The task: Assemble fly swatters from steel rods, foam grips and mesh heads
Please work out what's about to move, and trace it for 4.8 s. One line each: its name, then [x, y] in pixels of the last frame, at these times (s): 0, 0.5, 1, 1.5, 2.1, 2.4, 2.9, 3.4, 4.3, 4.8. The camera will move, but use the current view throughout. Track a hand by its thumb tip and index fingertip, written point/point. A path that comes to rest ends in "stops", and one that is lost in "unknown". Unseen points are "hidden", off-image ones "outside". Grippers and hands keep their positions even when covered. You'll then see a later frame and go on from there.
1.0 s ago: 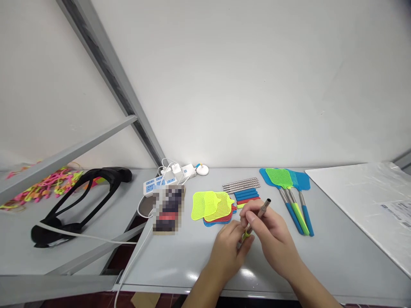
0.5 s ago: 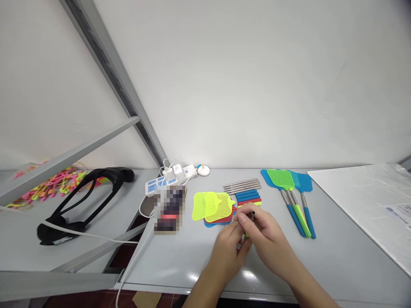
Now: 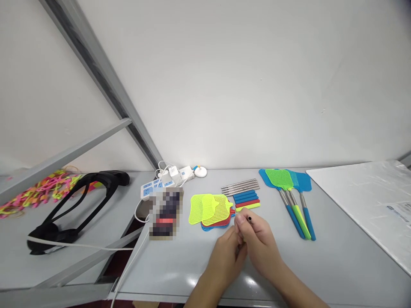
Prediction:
telescopic steel rod: [247, 225] [244, 217] [258, 231] [251, 219] [258, 218] [255, 221] [270, 237] [267, 240] [285, 253] [298, 263]
yellow-green foam grip: hidden hidden hidden hidden hidden [246, 233] hidden hidden hidden [283, 300]
yellow-green mesh swatter head: [202, 208] [202, 208] [202, 208] [202, 208] [202, 208] [202, 208] [202, 208] [202, 209] [206, 197] [252, 239]
left hand: [244, 245]/[251, 240] [245, 246]/[255, 235] [248, 238]/[254, 237] [244, 236]/[252, 232] [247, 235]/[253, 235] [247, 237]/[254, 233] [237, 239]/[236, 229] [194, 230]/[200, 210] [190, 215]/[197, 206] [237, 274]/[225, 246]
right hand: [238, 215]/[241, 235] [238, 214]/[239, 228] [248, 225]/[245, 237] [243, 215]/[242, 228] [247, 215]/[245, 229] [247, 220]/[243, 228] [259, 233]/[251, 237] [257, 237]/[254, 243] unknown

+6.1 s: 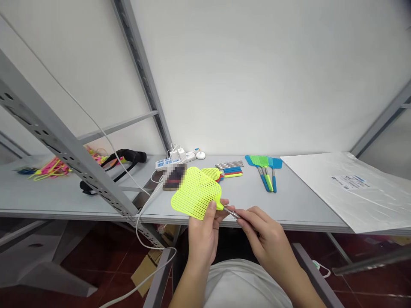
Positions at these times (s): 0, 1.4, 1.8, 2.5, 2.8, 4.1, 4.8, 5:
telescopic steel rod: [234, 214] [229, 220] [238, 216] [230, 212] [228, 213] [234, 215] [230, 208] [223, 206]
yellow-green foam grip: hidden hidden [280, 238] [252, 224] [248, 226] hidden [295, 218] [288, 225]
yellow-green mesh swatter head: [196, 194] [196, 197] [202, 194] [196, 194] [194, 189] [191, 198] [169, 195] [162, 189]
left hand: [214, 202]/[217, 197] [214, 211]/[224, 210] [224, 208]/[231, 206] [202, 196]/[213, 192] [205, 195]/[214, 189] [221, 208]/[230, 210] [220, 203]/[230, 203] [233, 207]/[243, 208]
right hand: [244, 222]/[232, 210] [237, 227]/[228, 224] [244, 222]/[237, 217] [241, 220]/[241, 226] [239, 223]/[237, 228] [241, 220]/[245, 230] [258, 217]/[254, 216] [249, 219]/[246, 215]

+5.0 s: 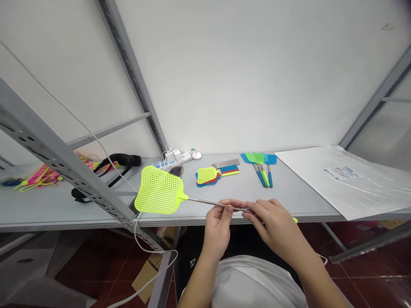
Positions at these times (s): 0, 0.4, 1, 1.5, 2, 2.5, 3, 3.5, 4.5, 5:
telescopic steel rod: [222, 204] [217, 208] [185, 208] [196, 204] [239, 199] [251, 205] [221, 204] [204, 204] [161, 213] [154, 216]
yellow-green foam grip: [284, 217] [280, 216] hidden hidden [365, 185] [395, 201] [379, 190] [360, 201] [320, 198] [304, 197]
yellow-green mesh swatter head: [159, 191] [142, 200] [5, 232] [20, 230] [111, 212] [124, 208] [68, 216] [60, 207] hidden hidden
left hand: [231, 204]/[241, 205] [221, 206]/[233, 210] [121, 208]/[138, 211] [115, 211]/[129, 213] [175, 201]/[188, 202] [204, 200]/[218, 205] [164, 202]/[181, 203] [208, 198]/[224, 199] [174, 211]/[194, 203] [181, 209]/[194, 206]
right hand: [247, 215]/[244, 212] [240, 212]/[248, 219] [274, 198]/[279, 200] [303, 193]/[305, 190] [258, 201]/[253, 193] [250, 206]/[247, 205] [275, 199]/[266, 193] [265, 204]/[258, 192] [271, 201]/[271, 195] [267, 201]/[266, 200]

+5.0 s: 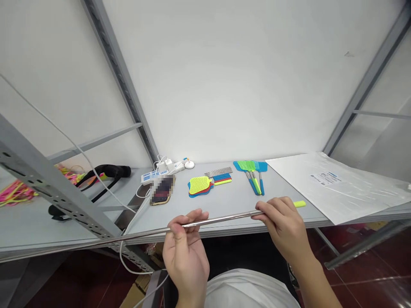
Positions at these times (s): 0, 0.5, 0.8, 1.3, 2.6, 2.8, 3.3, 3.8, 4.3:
telescopic steel rod: [141, 234] [190, 216] [229, 211] [259, 205] [245, 217] [253, 221] [230, 226] [223, 226] [221, 226]
yellow-green foam grip: [292, 205] [322, 187] [335, 187] [355, 189] [327, 208] [312, 217] [290, 231] [284, 229] [276, 244]
yellow-green mesh swatter head: hidden [10, 255] [80, 247] [124, 227] [130, 228] [169, 221] [147, 217] [133, 223] [176, 210]
left hand: [170, 224]/[185, 220] [150, 217]/[164, 215] [206, 210]/[217, 210] [136, 221]/[153, 208] [151, 221]/[168, 215] [184, 217]/[201, 213] [161, 214]/[179, 213] [147, 219]/[168, 216] [191, 215]/[211, 218]
right hand: [258, 211]/[257, 210] [287, 195]/[286, 188] [254, 209]/[252, 201] [272, 204]/[269, 201] [248, 220]/[246, 219] [239, 222]/[238, 223] [244, 227]/[244, 228] [244, 228]/[247, 236] [228, 228]/[233, 244]

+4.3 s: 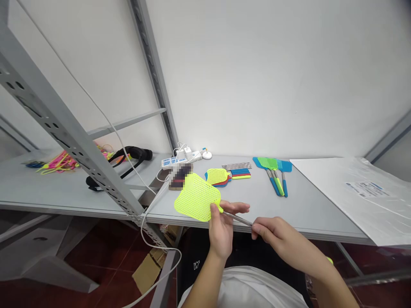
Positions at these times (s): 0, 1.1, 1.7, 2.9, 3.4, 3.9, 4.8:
telescopic steel rod: [247, 223] [225, 216] [240, 203] [277, 170] stops
yellow-green foam grip: [328, 259] [247, 231] [252, 217] [280, 180] stops
yellow-green mesh swatter head: [197, 198] [194, 193] [218, 177] [273, 160] stops
yellow-green foam grip: [241, 176] [241, 176] [241, 176] [241, 176] [241, 176] [244, 183] [240, 187]
telescopic steel rod: hidden hidden hidden [234, 161] [234, 161] [235, 163] [272, 168]
left hand: [213, 205]/[234, 212] [208, 199]/[223, 199] [232, 183]/[244, 191] [248, 187]/[253, 189] [251, 190]/[251, 179] [251, 188]/[247, 180] [240, 184]/[238, 183]
right hand: [250, 225]/[253, 243] [238, 231]/[235, 229] [249, 216]/[241, 215] [279, 174]/[280, 175] [242, 161]/[243, 166] [232, 163]/[233, 165] [272, 165]/[274, 164]

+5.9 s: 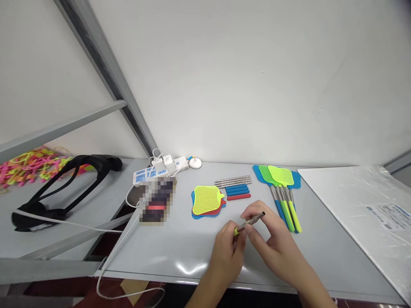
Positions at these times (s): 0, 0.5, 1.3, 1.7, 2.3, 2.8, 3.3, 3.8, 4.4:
yellow-green mesh swatter head: [207, 199] [207, 199] [207, 199] [207, 199] [207, 199] [205, 201] [207, 199] [200, 217] [180, 224]
yellow-green foam grip: [236, 232] [239, 225] [241, 217] [242, 217] hidden hidden hidden hidden hidden
telescopic steel rod: [251, 222] [248, 210] [249, 203] [251, 204] [240, 204] [223, 196] [227, 193] [233, 214] [226, 234]
left hand: [243, 231]/[243, 242] [245, 234]/[240, 219] [241, 230]/[241, 221] [241, 230]/[242, 222] [232, 226]/[235, 227] [206, 227]/[200, 212] [200, 224]/[192, 209] [205, 221]/[213, 213] [191, 225]/[197, 214]
right hand: [250, 225]/[246, 223] [238, 199]/[242, 219] [240, 196]/[241, 210] [242, 198]/[244, 212] [231, 202]/[231, 206] [218, 198]/[223, 203] [219, 196]/[227, 201] [219, 217]/[227, 223] [225, 237]/[214, 230]

